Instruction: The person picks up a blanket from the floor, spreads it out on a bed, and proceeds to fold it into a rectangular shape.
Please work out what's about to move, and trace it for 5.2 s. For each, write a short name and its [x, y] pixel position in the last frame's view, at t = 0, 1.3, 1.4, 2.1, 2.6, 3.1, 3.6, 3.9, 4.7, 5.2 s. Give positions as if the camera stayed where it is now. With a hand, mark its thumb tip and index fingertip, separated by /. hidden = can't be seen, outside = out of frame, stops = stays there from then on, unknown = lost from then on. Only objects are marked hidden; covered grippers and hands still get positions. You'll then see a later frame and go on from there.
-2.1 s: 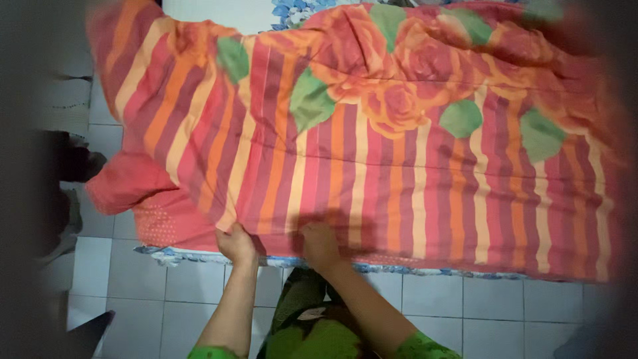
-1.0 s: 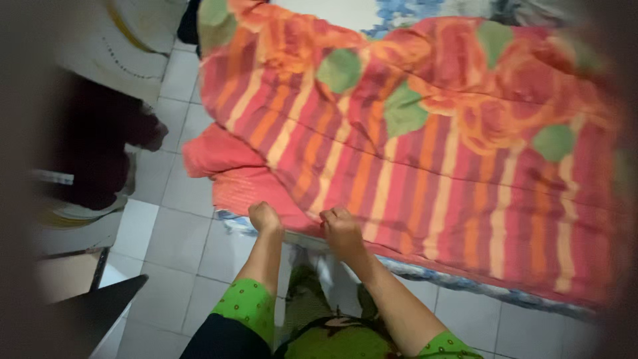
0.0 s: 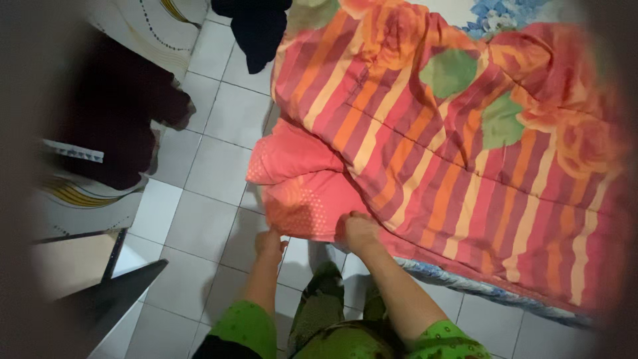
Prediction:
red and orange striped blanket with roses: [469, 165] [441, 128] [439, 124] [423, 141] [422, 135] [412, 123] [412, 123] [412, 123] [404, 126] [388, 117]
left hand: [269, 210]/[272, 219] [283, 94]/[287, 90] [278, 105]/[269, 101] [248, 199]/[229, 190] [266, 203]/[255, 170] [265, 170]/[276, 145] [255, 85]/[261, 67] [268, 49]/[279, 41] [291, 3]/outside outside
right hand: [340, 237]/[345, 224] [350, 153]/[347, 157] [346, 159]/[340, 157] [339, 213]/[337, 208] [307, 212]/[315, 204] [285, 167]/[310, 155] [273, 88]/[297, 83] [272, 47]/[295, 43] [295, 1]/[311, 6] [305, 7]/[315, 15]

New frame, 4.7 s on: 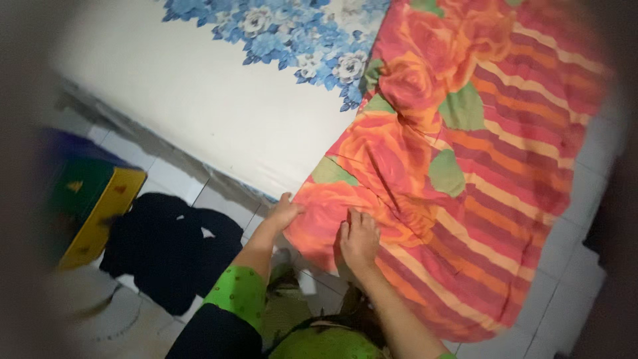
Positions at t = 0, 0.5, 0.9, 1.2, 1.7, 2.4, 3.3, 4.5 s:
red and orange striped blanket with roses: [459, 160] [449, 172] [439, 169] [442, 174] [436, 177] [431, 170] [421, 162] [458, 94]
left hand: [303, 209]/[287, 194] [306, 232]/[318, 225] [296, 247]/[306, 227] [265, 251]/[277, 249] [272, 238]/[282, 227] [251, 221]/[252, 215] [283, 140]/[277, 137] [328, 133]/[323, 117]
right hand: [345, 222]/[352, 208] [340, 210]/[343, 200] [346, 218]/[350, 209] [329, 216]/[343, 204] [313, 271]/[313, 270] [239, 256]/[243, 245] [281, 219]/[291, 210] [352, 64]/[358, 50]

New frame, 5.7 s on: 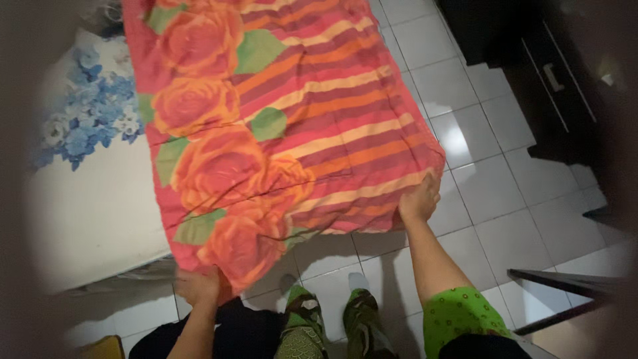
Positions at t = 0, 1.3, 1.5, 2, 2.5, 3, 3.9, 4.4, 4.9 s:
red and orange striped blanket with roses: [279, 115] [274, 118] [262, 126] [253, 131] [264, 116] [262, 105] [257, 121] [245, 132] [262, 152]
left hand: [213, 265]/[180, 270] [416, 206]/[422, 179] [402, 221]/[412, 191] [388, 258]/[381, 232] [328, 233]/[319, 240] [241, 251]/[253, 233] [167, 290]/[124, 298] [261, 274]/[235, 263] [201, 287]/[204, 263]
right hand: [412, 191]/[430, 173] [416, 187]/[422, 168] [407, 213]/[401, 199] [404, 249]/[397, 235] [437, 228]/[436, 216] [496, 210]/[493, 191] [476, 213]/[479, 203] [359, 255]/[379, 245] [369, 254]/[363, 236]

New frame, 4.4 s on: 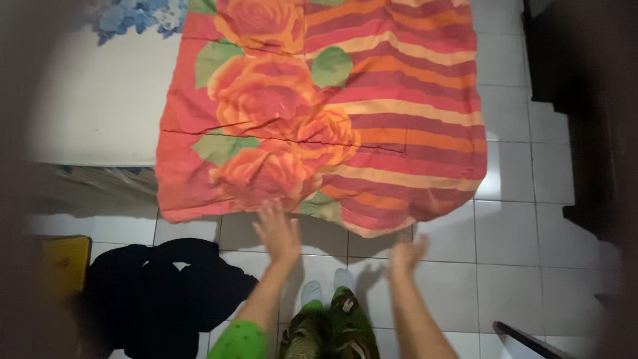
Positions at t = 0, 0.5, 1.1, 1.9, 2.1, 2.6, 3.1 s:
red and orange striped blanket with roses: [329, 80] [337, 105] [333, 43] outside outside outside [325, 33]
left hand: [294, 222]/[275, 203] [241, 211]/[248, 191] [187, 158]/[190, 151] [131, 65]/[139, 75] [122, 85]/[127, 85] [97, 67]/[100, 57] [92, 126]/[83, 123]
right hand: [394, 235]/[414, 234] [411, 234]/[405, 218] [468, 199]/[466, 185] [490, 124]/[500, 126] [492, 139]/[503, 141] [501, 137]/[502, 133] [462, 208]/[471, 215]

